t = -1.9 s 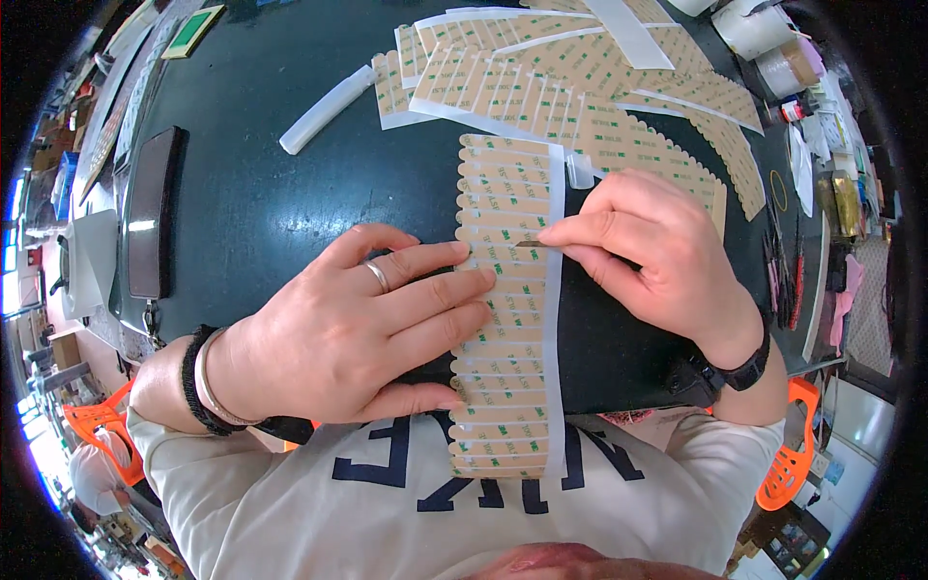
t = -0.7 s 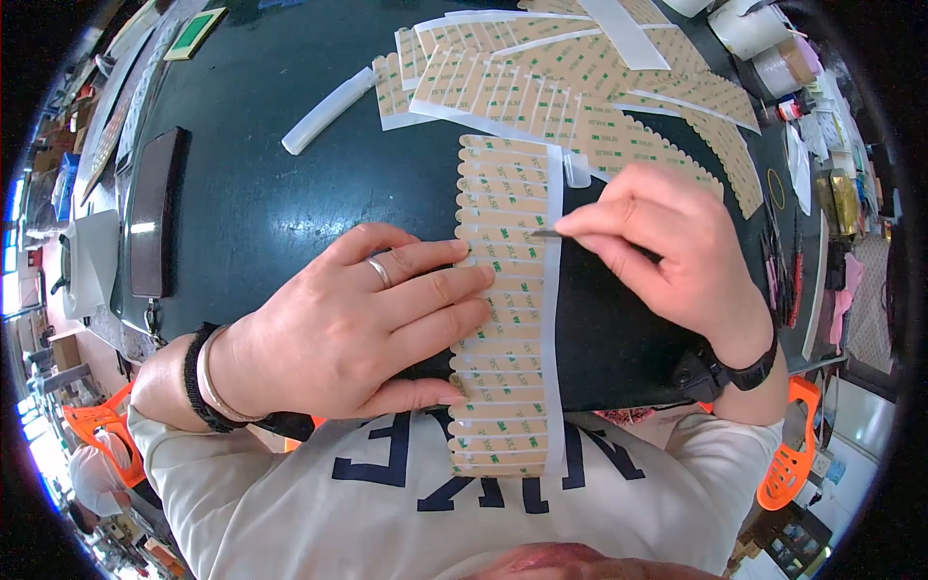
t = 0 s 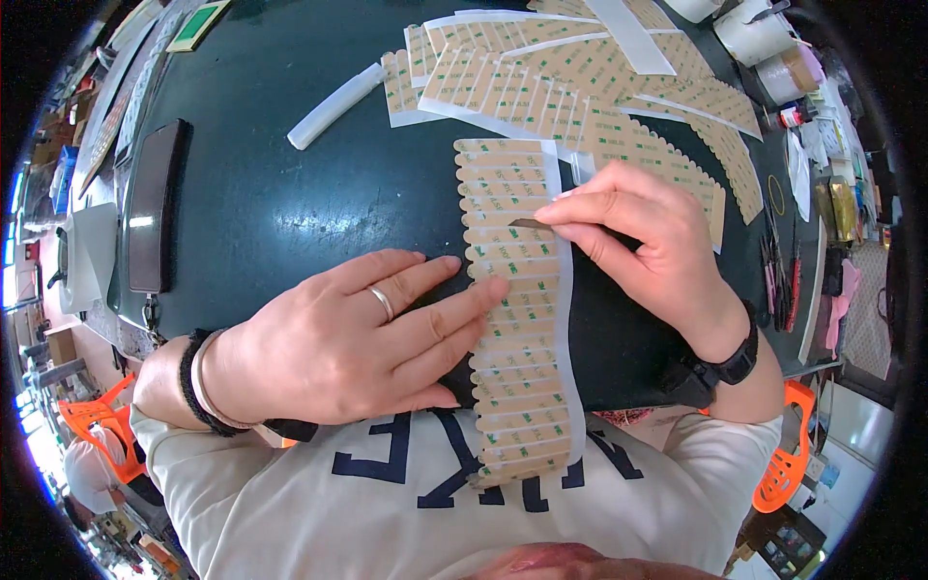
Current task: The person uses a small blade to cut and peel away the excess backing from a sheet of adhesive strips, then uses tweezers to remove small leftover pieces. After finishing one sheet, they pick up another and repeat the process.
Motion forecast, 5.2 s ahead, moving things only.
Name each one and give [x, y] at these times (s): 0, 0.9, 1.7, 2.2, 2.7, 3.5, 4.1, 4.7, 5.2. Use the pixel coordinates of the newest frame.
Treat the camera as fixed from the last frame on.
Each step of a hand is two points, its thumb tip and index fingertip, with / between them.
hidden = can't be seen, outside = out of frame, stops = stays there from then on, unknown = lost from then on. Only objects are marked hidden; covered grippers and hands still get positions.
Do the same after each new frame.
small metal blade: [528, 223] [515, 230] [520, 230] [524, 229] [539, 227] [555, 212] [510, 213] stops
left hand: [438, 391]/[468, 320] [459, 391]/[486, 287] [455, 401]/[494, 287] [453, 401]/[495, 286] unknown
right hand: [570, 231]/[547, 215] [554, 243]/[533, 224] [563, 237]/[540, 220] [567, 233]/[547, 219] [578, 232]/[562, 217] [591, 222]/[574, 203] [548, 222]/[527, 202] [548, 225]/[527, 204] [557, 224]/[535, 206]

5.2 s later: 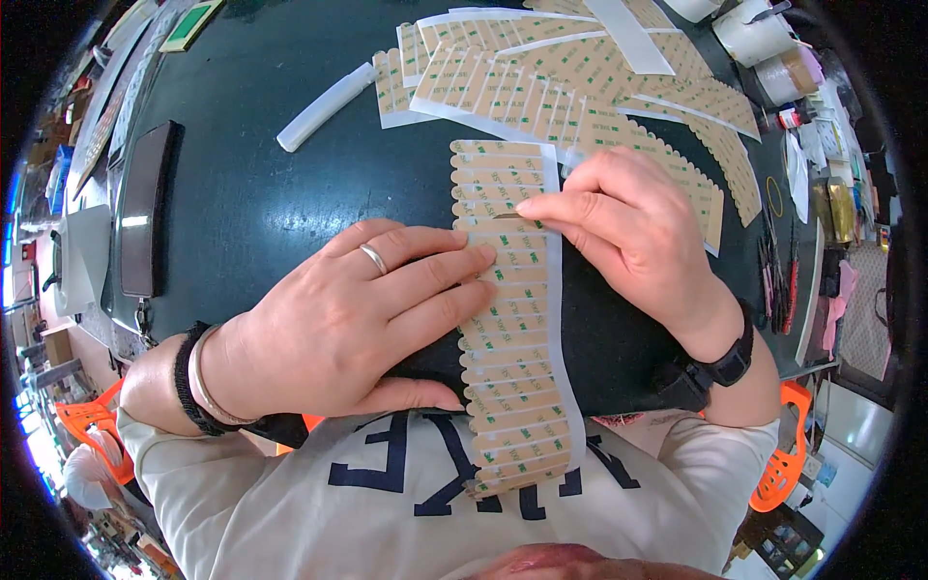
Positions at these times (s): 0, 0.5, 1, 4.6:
small metal blade: [509, 216] [522, 217] [536, 216] [521, 226]
right hand: [551, 226]/[527, 208] [562, 225]/[542, 209] [577, 225]/[563, 212] [565, 236]/[539, 217]

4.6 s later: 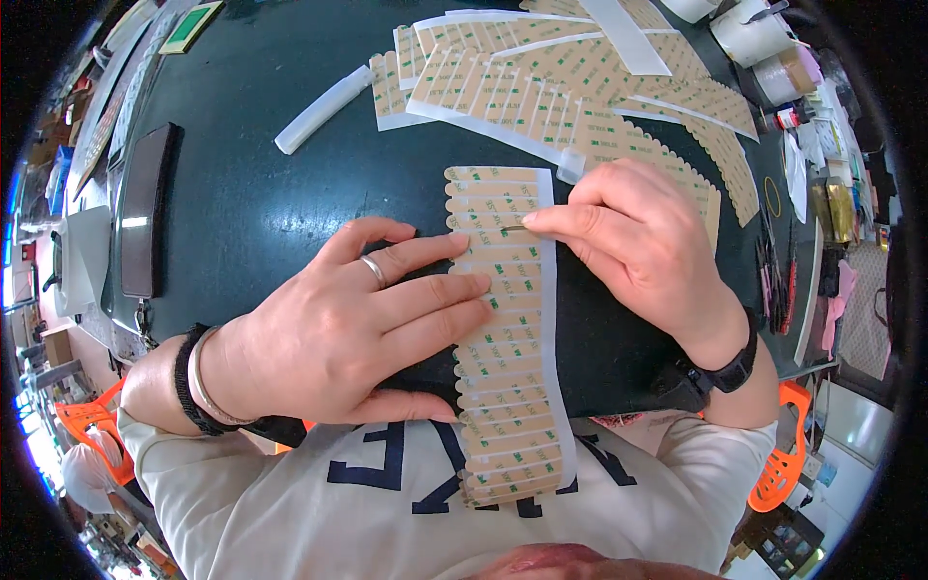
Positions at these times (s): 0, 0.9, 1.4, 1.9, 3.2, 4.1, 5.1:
small metal blade: [516, 228] [545, 227] [507, 228] [500, 235] hidden [522, 234] hidden
right hand: [561, 237]/[534, 218] [586, 232]/[566, 217] [545, 235]/[523, 221] [541, 243]/[519, 229] unknown

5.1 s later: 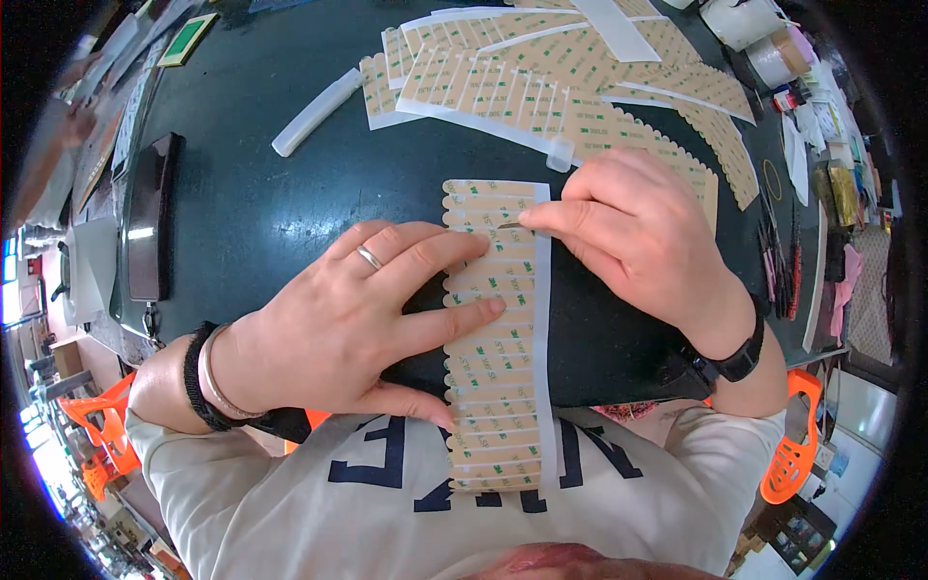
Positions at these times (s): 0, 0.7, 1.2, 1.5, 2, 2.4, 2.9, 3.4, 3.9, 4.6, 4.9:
small metal blade: hidden [526, 227] [504, 209] [496, 210] [496, 210] [510, 210] [525, 210] [537, 211] [505, 192] stops

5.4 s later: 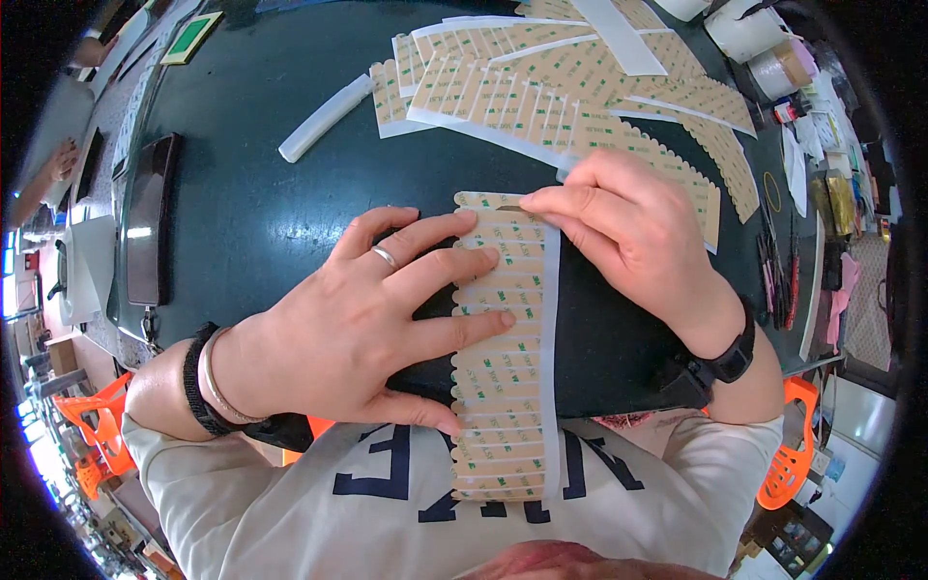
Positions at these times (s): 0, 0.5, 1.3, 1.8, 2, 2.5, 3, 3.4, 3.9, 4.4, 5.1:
tan adhesive strip sheet: hidden hidden [502, 350] [504, 350] [504, 350] [504, 351] [504, 351] [504, 351] [504, 350] [491, 334] [473, 312]
small metal blade: [512, 209] [530, 208] [519, 205] [513, 193] [511, 192] [513, 191] [518, 192] [525, 193] [531, 192] [540, 193] [678, 202]
right hand: [554, 221]/[532, 202] [572, 218]/[551, 203] [557, 213]/[535, 198] [550, 205]/[529, 186] [549, 203]/[528, 183] [549, 204]/[528, 184] [553, 208]/[539, 191] [562, 205]/[540, 186] [568, 203]/[546, 184] [577, 202]/[561, 185] [682, 170]/[669, 164]

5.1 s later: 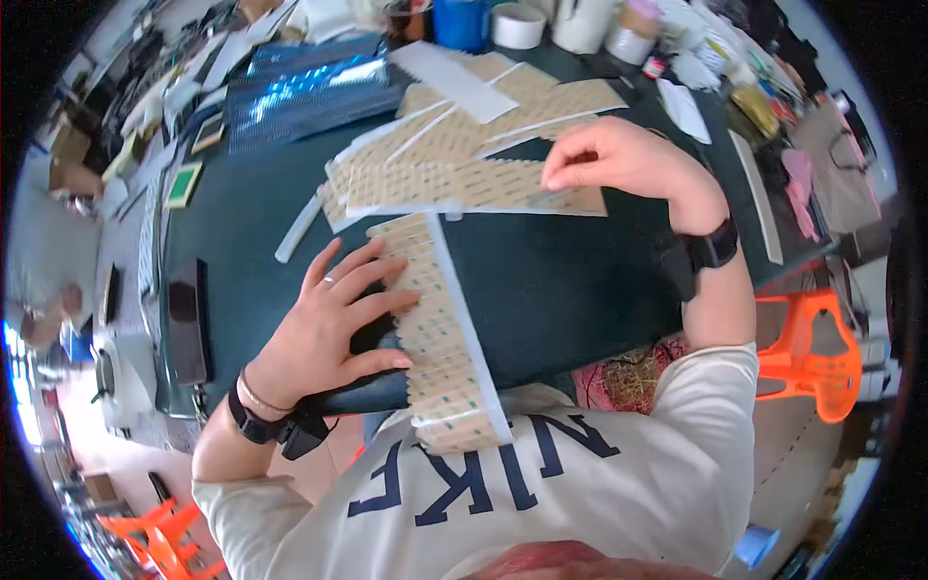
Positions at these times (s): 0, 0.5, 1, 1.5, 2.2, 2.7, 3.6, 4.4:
tan adhesive strip sheet: [436, 333] [374, 313] [425, 340] [425, 354] [420, 362] [347, 329] [348, 301] [354, 309]
small metal blade: [542, 194] [642, 253] stops
dark metal tweezers: hidden hidden hidden hidden hidden [712, 174] [703, 184] [688, 174]
left hand: [410, 374]/[413, 299] [390, 342]/[386, 265] [450, 375]/[451, 298] [478, 343]/[484, 292] [495, 349]/[511, 313] [352, 294]/[373, 267] [441, 328]/[445, 299] [439, 350]/[441, 326]
right hand: [551, 170]/[544, 171] [656, 244]/[653, 237] [673, 206]/[676, 197] [686, 204]/[690, 197] [684, 207]/[686, 200] [714, 197]/[714, 184] [697, 190]/[701, 177] [678, 180]/[675, 172]

